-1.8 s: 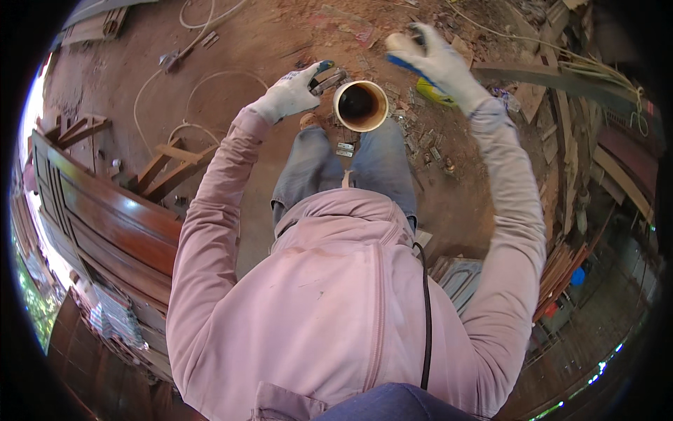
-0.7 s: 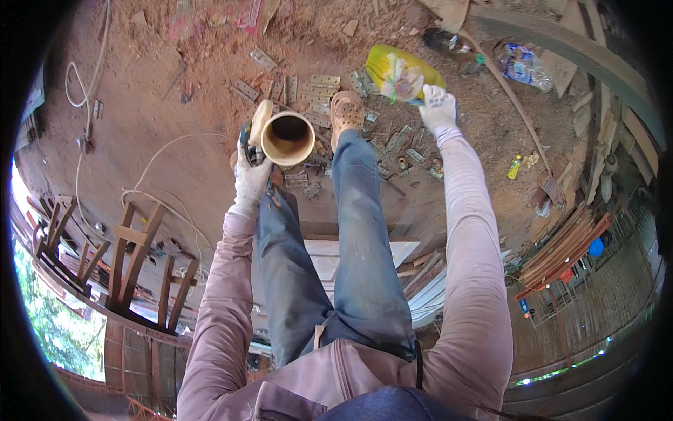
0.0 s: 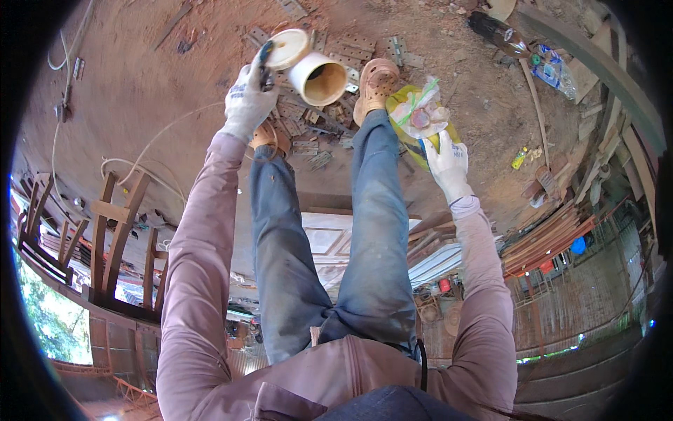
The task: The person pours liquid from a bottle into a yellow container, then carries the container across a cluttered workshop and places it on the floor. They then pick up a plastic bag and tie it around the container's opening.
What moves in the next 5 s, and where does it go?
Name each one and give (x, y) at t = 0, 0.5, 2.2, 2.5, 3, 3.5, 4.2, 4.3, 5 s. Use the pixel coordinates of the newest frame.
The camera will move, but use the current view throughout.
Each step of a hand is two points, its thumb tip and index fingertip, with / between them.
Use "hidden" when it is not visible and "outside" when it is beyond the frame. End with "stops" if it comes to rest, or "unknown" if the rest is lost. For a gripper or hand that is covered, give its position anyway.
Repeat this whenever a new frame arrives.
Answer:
spray gun with white cup: (302, 76) (315, 79) (297, 77) (297, 74) (296, 74) (310, 78) (385, 56) (384, 57) (361, 55)
round cream cup lid: (286, 48) (309, 53) (291, 56) (290, 53) (290, 54) (300, 56) (369, 24) (365, 28) (340, 26)
yellow plastic jug: (423, 124) (382, 113) (352, 127) (352, 123) (351, 122) (373, 116) (456, 89) (460, 83) (512, 94)
left hand: (272, 82)/(265, 48) (290, 80)/(291, 48) (278, 76)/(275, 51) (279, 72)/(273, 49) (273, 75)/(274, 50) (286, 81)/(285, 51) (354, 64)/(346, 24) (353, 67)/(342, 25) (345, 71)/(318, 29)
right hand: (424, 142)/(437, 130) (360, 128)/(378, 126) (312, 117)/(333, 119) (310, 114)/(331, 115) (310, 114)/(330, 115) (349, 122)/(364, 122) (463, 114)/(461, 95) (466, 111)/(464, 93) (463, 60)/(478, 35)

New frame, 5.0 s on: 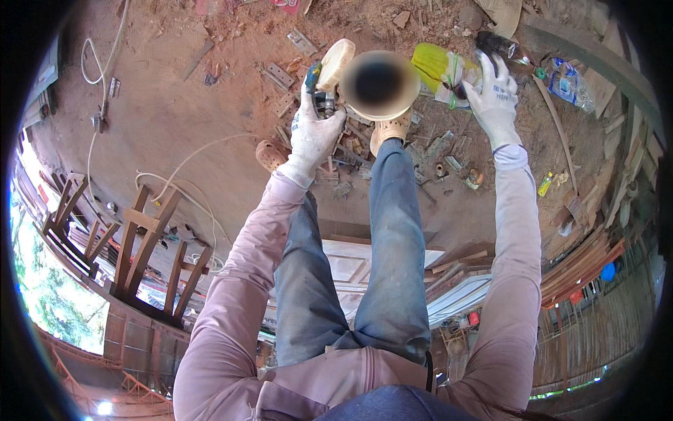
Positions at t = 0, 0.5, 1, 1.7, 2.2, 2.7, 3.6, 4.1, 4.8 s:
spray gun with white cup: (357, 91) (384, 110) (337, 116) (272, 174) (249, 148) (280, 155) (265, 172) (259, 181) (225, 186)
round cream cup lid: (335, 64) (338, 67) (383, 165) (283, 271) (234, 246) (265, 229) (227, 218) (224, 229) (208, 158)
left hand: (343, 107)/(317, 68) (350, 123)/(327, 73) (316, 151)/(299, 94) (262, 210)/(239, 155) (250, 190)/(214, 147) (280, 194)/(254, 143) (276, 199)/(247, 164) (274, 212)/(243, 179) (233, 192)/(224, 179)
right hand: (464, 86)/(478, 57) (341, 94)/(336, 56) (364, 211)/(333, 145) (304, 282)/(224, 274) (258, 268)/(158, 176) (265, 245)/(207, 167) (268, 240)/(184, 197) (263, 254)/(198, 231) (251, 239)/(248, 224)

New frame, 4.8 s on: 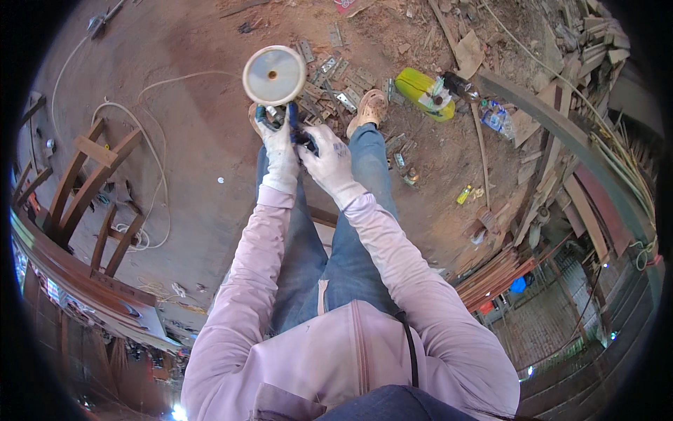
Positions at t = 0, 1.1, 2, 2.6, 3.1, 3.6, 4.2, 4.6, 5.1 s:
spray gun with white cup: (274, 103) (287, 135) (176, 363) (161, 397) hidden (92, 395) (113, 376) (116, 380) (109, 377)
round cream cup lid: (273, 75) (290, 116) (144, 368) (134, 399) hidden hidden (99, 390) (105, 399) (103, 396)
beige air hose: (187, 77) (187, 77) (177, 206) (224, 255) (268, 210) (244, 286) (235, 341) (213, 354) (175, 343)
left hand: (290, 107)/(268, 100) (296, 146)/(269, 144) (196, 371)/(188, 359) (201, 317)/(197, 305) (268, 286)/(280, 283) (253, 348)/(261, 343) (257, 381)/(258, 382) (193, 384)/(192, 385) (152, 366)/(154, 366)
right hand: (300, 147)/(305, 132) (336, 129)/(337, 114) (205, 343)/(179, 337) (182, 397)/(167, 399) unknown

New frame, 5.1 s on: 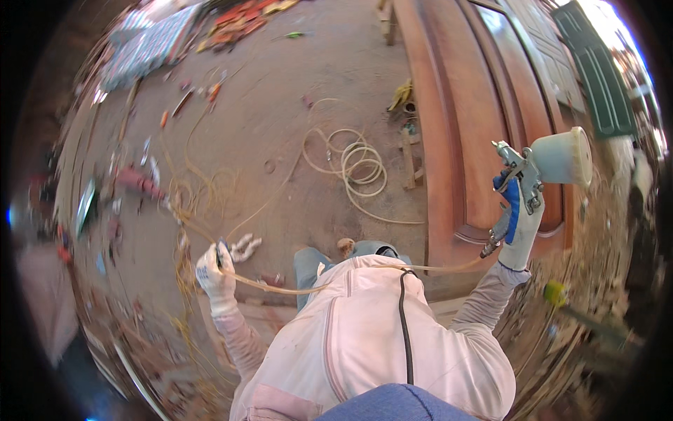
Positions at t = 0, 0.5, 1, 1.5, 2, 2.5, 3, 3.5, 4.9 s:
spray gun with white cup: (530, 174) (491, 128) (485, 142) (485, 13) (489, 8) (496, 15) outside outside (500, 32)
round cream cup lid: (580, 157) (549, 126) (541, 159) (538, 9) (548, 10) (544, 21) outside outside (551, 47)
beige air hose: (305, 290) (284, 182) (292, 127) (349, 67) (355, 58) (309, 54) (316, 46) (319, 49) (318, 60)
left hand: (224, 247)/(221, 250) (250, 85)/(244, 88) (327, 33)/(323, 35) (408, 46)/(409, 59) (409, 29)/(409, 38) outside outside outside outside
right hand: (515, 181)/(522, 161) (467, 121)/(481, 122) (468, 129)/(480, 135) (470, 5)/(489, 21) (468, 1)/(489, 12) (477, 7)/(489, 16) outside outside (485, 22)/(493, 34)

